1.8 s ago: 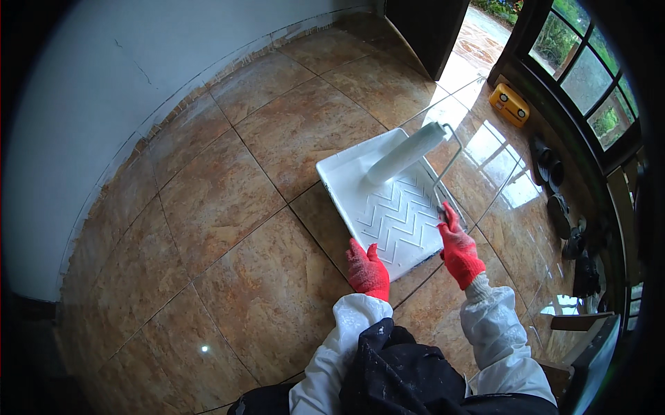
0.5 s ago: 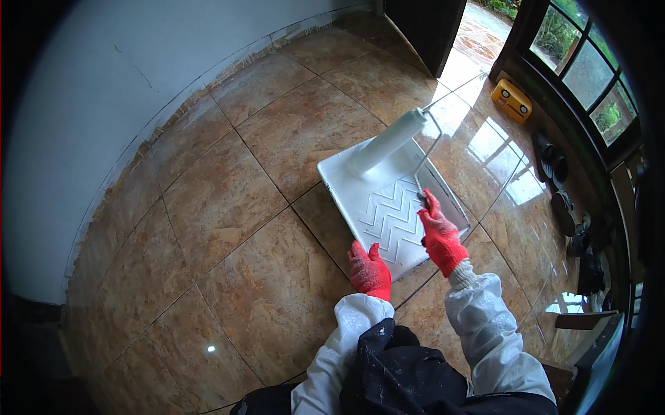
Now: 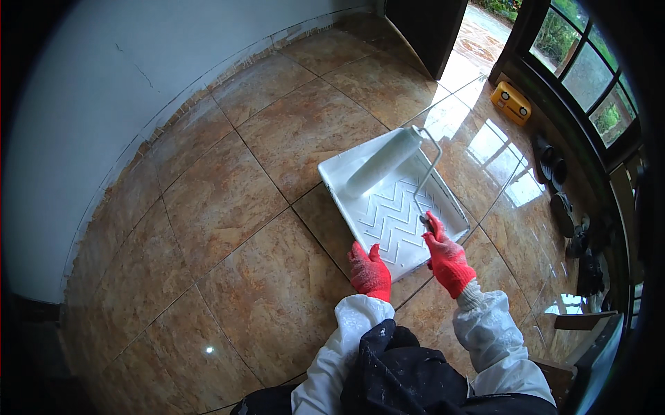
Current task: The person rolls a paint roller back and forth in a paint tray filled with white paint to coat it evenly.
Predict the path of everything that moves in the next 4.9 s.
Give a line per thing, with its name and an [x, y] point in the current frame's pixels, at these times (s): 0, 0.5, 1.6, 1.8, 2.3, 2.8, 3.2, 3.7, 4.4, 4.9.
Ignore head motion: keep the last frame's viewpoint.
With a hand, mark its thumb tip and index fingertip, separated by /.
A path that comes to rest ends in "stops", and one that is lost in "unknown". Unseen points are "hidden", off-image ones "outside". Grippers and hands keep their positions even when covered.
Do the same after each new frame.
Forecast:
white paint roller with metal frame: [383, 162] [414, 139] [391, 144] [377, 155] [385, 150] [400, 176] [391, 193] [376, 176] [370, 163] [385, 181]
right hand: [427, 235]/[431, 214] [438, 209]/[446, 192] [424, 217]/[430, 198] [419, 231]/[423, 211] [421, 223]/[426, 205] [442, 250]/[445, 232] [433, 259]/[428, 256] [419, 238]/[410, 237] [411, 212]/[400, 225] [435, 231]/[417, 250]

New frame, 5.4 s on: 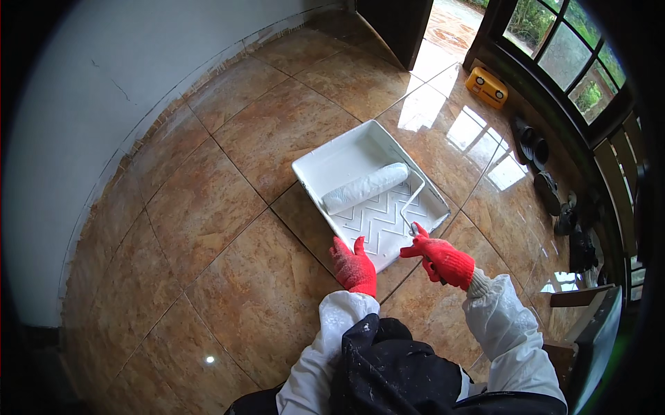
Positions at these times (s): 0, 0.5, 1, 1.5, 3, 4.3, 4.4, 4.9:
white paint roller with metal frame: [366, 188] [349, 169] [340, 159] [343, 161] [360, 160] [347, 145] [365, 142] [358, 156]
left hand: [360, 236]/[334, 239] [363, 239]/[336, 239] [364, 240]/[336, 239] [358, 234]/[335, 238] [353, 234]/[334, 236] [338, 229]/[314, 238] [351, 229]/[332, 234] [356, 235]/[335, 235]
right hand: [419, 236]/[410, 248] [396, 212]/[387, 238] [383, 201]/[376, 220] [388, 200]/[382, 218] [402, 212]/[401, 200] [393, 205]/[390, 184] [406, 204]/[402, 178] [406, 180]/[416, 182]

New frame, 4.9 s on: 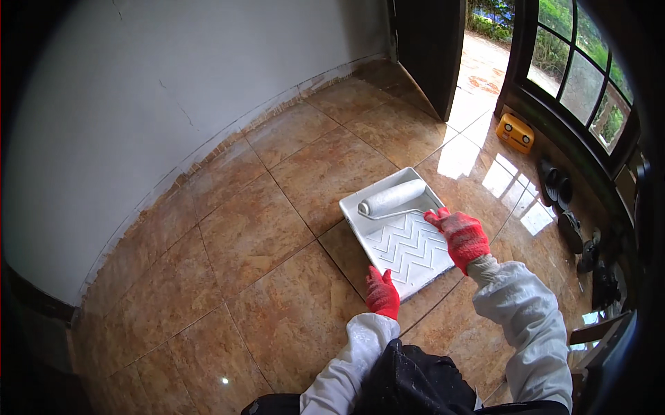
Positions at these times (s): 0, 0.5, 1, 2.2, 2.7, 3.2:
white paint roller with metal frame: [393, 198] [388, 206] [383, 200] [400, 184] [402, 212] [384, 210]
right hand: [431, 219]/[442, 221] [415, 237]/[427, 235] [410, 239]/[417, 233] [447, 247]/[445, 232] [454, 259]/[438, 259] [427, 248]/[427, 244]

